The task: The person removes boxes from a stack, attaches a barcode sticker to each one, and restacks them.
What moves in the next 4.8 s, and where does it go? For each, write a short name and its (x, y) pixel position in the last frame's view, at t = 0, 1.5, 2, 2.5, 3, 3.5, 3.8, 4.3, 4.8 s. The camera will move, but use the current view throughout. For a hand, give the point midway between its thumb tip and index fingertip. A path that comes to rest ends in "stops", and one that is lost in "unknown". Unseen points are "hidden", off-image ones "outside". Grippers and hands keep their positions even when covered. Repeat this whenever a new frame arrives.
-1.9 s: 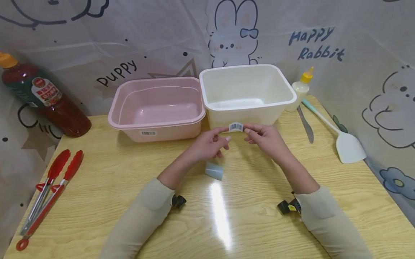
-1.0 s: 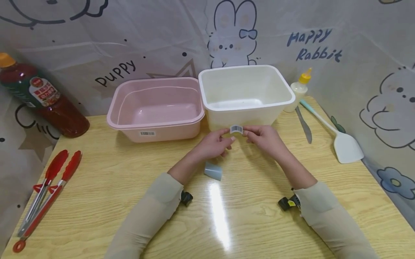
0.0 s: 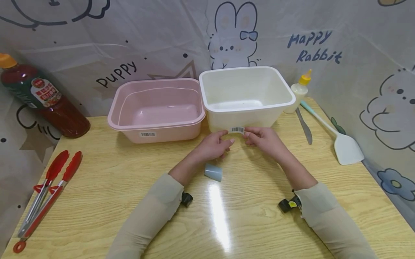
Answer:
left hand: (230, 135) (234, 133) (236, 133) (235, 133) (235, 134) (234, 135) (237, 132) stops

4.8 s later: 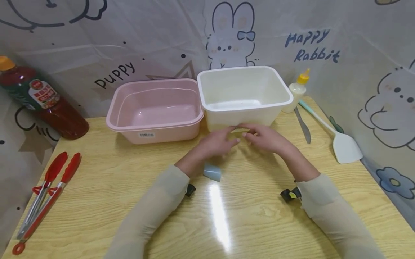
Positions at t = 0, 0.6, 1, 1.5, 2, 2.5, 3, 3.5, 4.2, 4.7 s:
left hand: (237, 132) (235, 132) (237, 132) (176, 124) (107, 115) (118, 112) (124, 107) (125, 108) stops
right hand: (239, 130) (242, 131) (239, 131) (257, 115) (274, 96) (270, 92) (269, 87) (270, 83) (279, 85) (279, 85)

